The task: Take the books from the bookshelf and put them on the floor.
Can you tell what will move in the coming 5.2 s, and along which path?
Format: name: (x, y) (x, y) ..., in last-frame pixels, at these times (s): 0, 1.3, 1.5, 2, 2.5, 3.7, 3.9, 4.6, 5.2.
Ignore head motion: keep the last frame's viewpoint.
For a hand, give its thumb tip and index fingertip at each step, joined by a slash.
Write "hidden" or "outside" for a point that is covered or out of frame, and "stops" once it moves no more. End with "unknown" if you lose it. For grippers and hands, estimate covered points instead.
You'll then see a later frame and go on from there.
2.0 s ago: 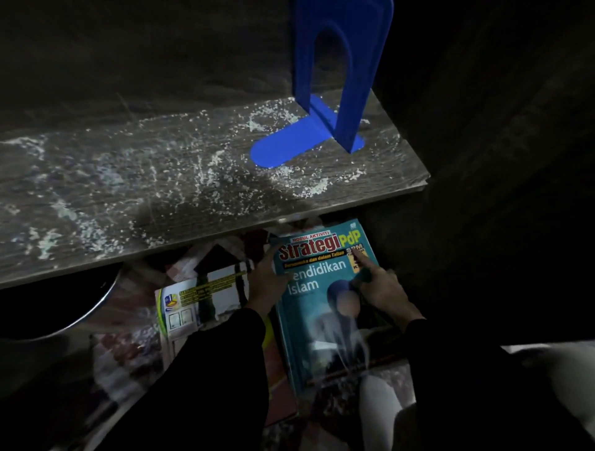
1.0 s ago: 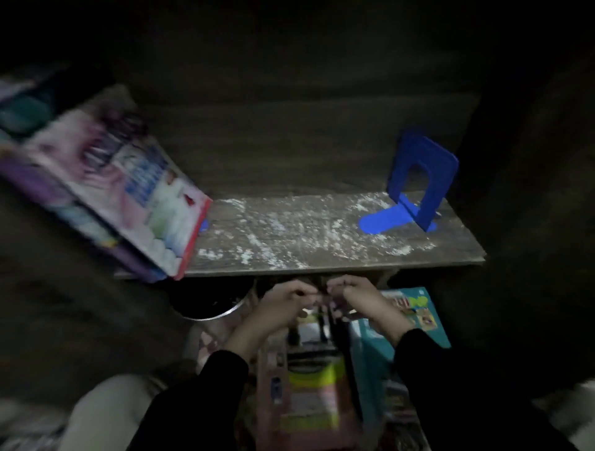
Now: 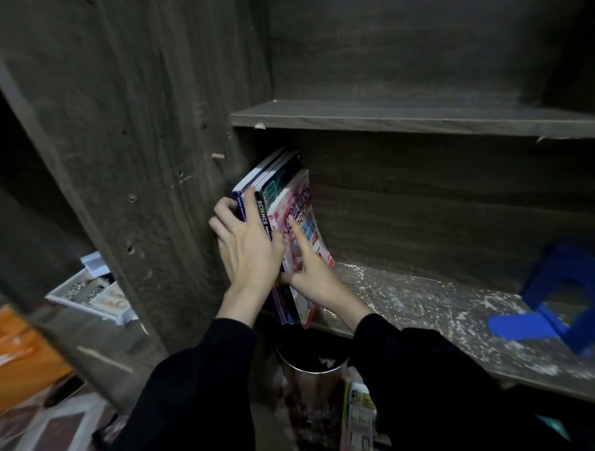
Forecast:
stack of books with pink cover: (286, 228) (297, 227) (301, 229) (322, 237) outside outside outside outside outside
left hand: (274, 230)/(250, 191) (314, 232)/(255, 195) (321, 233)/(278, 195) (333, 233)/(300, 175) (395, 371)/(349, 286) (369, 426)/(361, 393) (358, 430)/(358, 397) (432, 422)/(438, 420) (454, 363)/(454, 359)
right hand: (276, 275)/(287, 213) (295, 288)/(316, 230) (300, 285)/(318, 229) (309, 291)/(332, 229) outside/(508, 367) outside/(431, 430) outside/(429, 431) (454, 446)/(441, 428) outside

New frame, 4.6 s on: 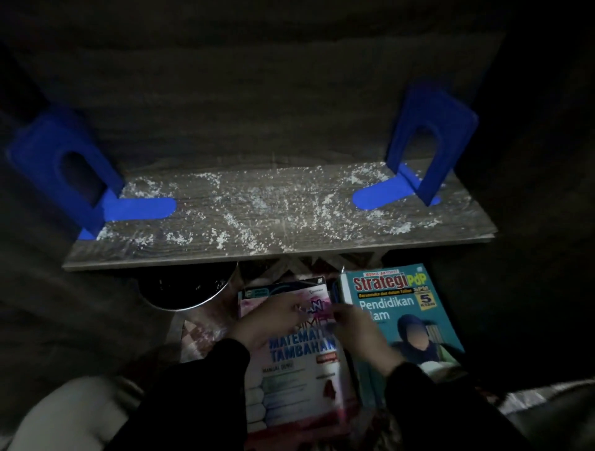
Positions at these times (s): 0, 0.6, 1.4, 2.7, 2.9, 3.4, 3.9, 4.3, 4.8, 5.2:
blue metal bookend: (420, 158) (417, 158) (331, 145) (200, 386) (200, 386) (187, 393) stops
blue metal bookend: (86, 184) (86, 184) (86, 184) (86, 184) (86, 184) (86, 184) (102, 177) (102, 182) (102, 179) (175, 331)
left hand: (307, 312)/(315, 307) (312, 253)/(317, 247) (289, 125)/(275, 19) (179, 386)/(180, 371) (174, 391)/(169, 359) (178, 305)/(182, 294) (53, 161)/(20, 104) (46, 162)/(33, 121) (14, 167)/(18, 136) (124, 324)/(125, 316)
right hand: (329, 324)/(319, 313) (442, 147)/(446, 141) (361, 117)/(350, 102) (246, 414)/(254, 357) (247, 413)/(253, 356) (225, 335)/(220, 322) (192, 263)/(208, 200) (190, 267)/(208, 202) (184, 243)/(205, 180) (167, 311)/(122, 286)

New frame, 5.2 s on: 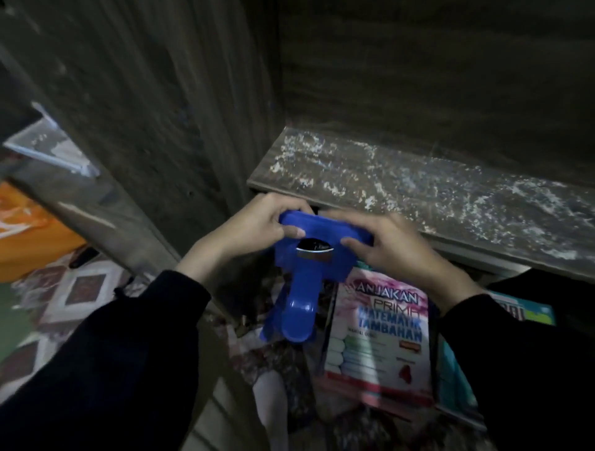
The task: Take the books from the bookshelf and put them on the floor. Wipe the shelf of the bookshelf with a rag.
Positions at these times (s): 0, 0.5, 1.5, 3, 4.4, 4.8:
blue metal bookend: (311, 260) (301, 308) (280, 323) hidden hidden hidden
light blue rag: hidden hidden hidden outside hidden (518, 129)
left hand: (305, 234)/(312, 227) (278, 268)/(294, 249) (264, 309)/(260, 306) (408, 205)/(387, 224) unknown
right hand: (338, 237)/(318, 205) (319, 299)/(315, 287) (295, 313)/(291, 288) (434, 227)/(447, 246) unknown

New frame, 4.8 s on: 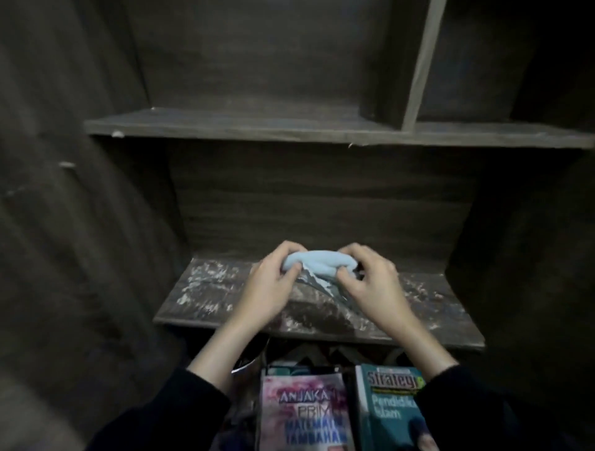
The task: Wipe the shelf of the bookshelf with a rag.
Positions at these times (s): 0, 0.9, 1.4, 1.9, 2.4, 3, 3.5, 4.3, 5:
light blue rag: (321, 268) (256, 364) (268, 360) (274, 325) (342, 281) (326, 305) (291, 302) (223, 313) (221, 283)
round metal bin with black interior: (247, 361) (219, 355) (221, 358) (218, 365) (219, 369) (219, 368) (212, 364) (206, 368) (214, 364)
left hand: (298, 266)/(309, 257) (222, 371)/(230, 380) (209, 377)/(212, 367) (188, 402)/(188, 372) (189, 403)/(187, 368) (195, 401)/(191, 364) (202, 394)/(194, 362) (195, 396)/(190, 362) (194, 395)/(189, 362)
right hand: (338, 272)/(334, 267) (261, 378)/(255, 348) (271, 376)/(266, 346) (276, 340)/(275, 312) (352, 299)/(352, 270) (301, 303)/(314, 286) (263, 299)/(281, 284) (211, 326)/(204, 305) (222, 288)/(220, 268)

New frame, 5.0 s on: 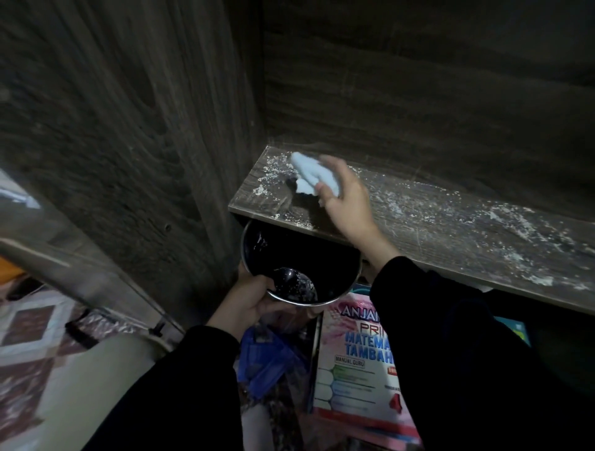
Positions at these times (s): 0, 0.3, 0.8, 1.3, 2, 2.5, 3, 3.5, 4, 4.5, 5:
light blue rag: (314, 177) (380, 189) (331, 172) (278, 169) (276, 214) (363, 194) (279, 211) (281, 157) (274, 171) (283, 215) (300, 212)
round metal bin with black interior: (300, 268) (293, 263) (282, 257) (285, 255) (285, 261) (291, 260) (289, 262) (290, 256) (286, 254) (286, 253) (281, 261)
left hand: (273, 293)/(265, 258) (267, 291)/(259, 257) (264, 281)/(256, 253) (262, 280)/(253, 241) (261, 277)/(216, 240) (261, 280)/(224, 235) (262, 277)/(226, 235) (266, 272)/(233, 228) (261, 271)/(228, 226) (256, 272)/(227, 227) (263, 274)/(232, 231)
right hand: (319, 183)/(318, 156) (372, 185)/(385, 172) (307, 173)/(316, 152) (267, 173)/(257, 160) (289, 230)/(262, 215) (344, 202)/(352, 183) (291, 226)/(279, 210) (270, 159)/(270, 141) (260, 178)/(252, 163) (289, 219)/(270, 218) (281, 219)/(281, 193)

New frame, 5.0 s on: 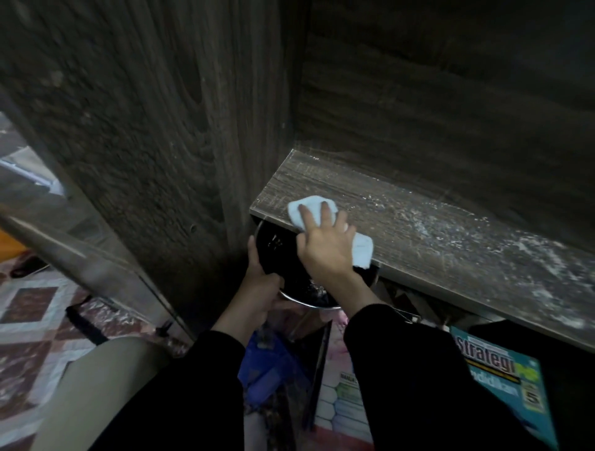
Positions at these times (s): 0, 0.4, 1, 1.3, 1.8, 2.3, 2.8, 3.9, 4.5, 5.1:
light blue rag: (324, 223) (345, 222) (410, 198) outside outside outside (544, 256) (351, 215) (302, 216) (352, 189)
round metal bin with black interior: (299, 272) (307, 268) (315, 270) (313, 270) (312, 272) (312, 271) (308, 269) (313, 270) (310, 270) (315, 271)
left hand: (280, 284)/(252, 235) (287, 282)/(257, 234) (295, 281)/(263, 234) (292, 280)/(269, 237) (291, 281)/(272, 236) (293, 281)/(277, 233) (290, 276)/(284, 237) (293, 278)/(268, 231) (301, 265)/(263, 229) (293, 278)/(264, 232)
right hand: (304, 228)/(306, 201) (325, 226)/(326, 199) (414, 201)/(411, 171) outside outside (556, 271)/outside (517, 241)/(547, 236) (331, 219)/(335, 195) (307, 223)/(291, 201) (368, 182)/(364, 164)

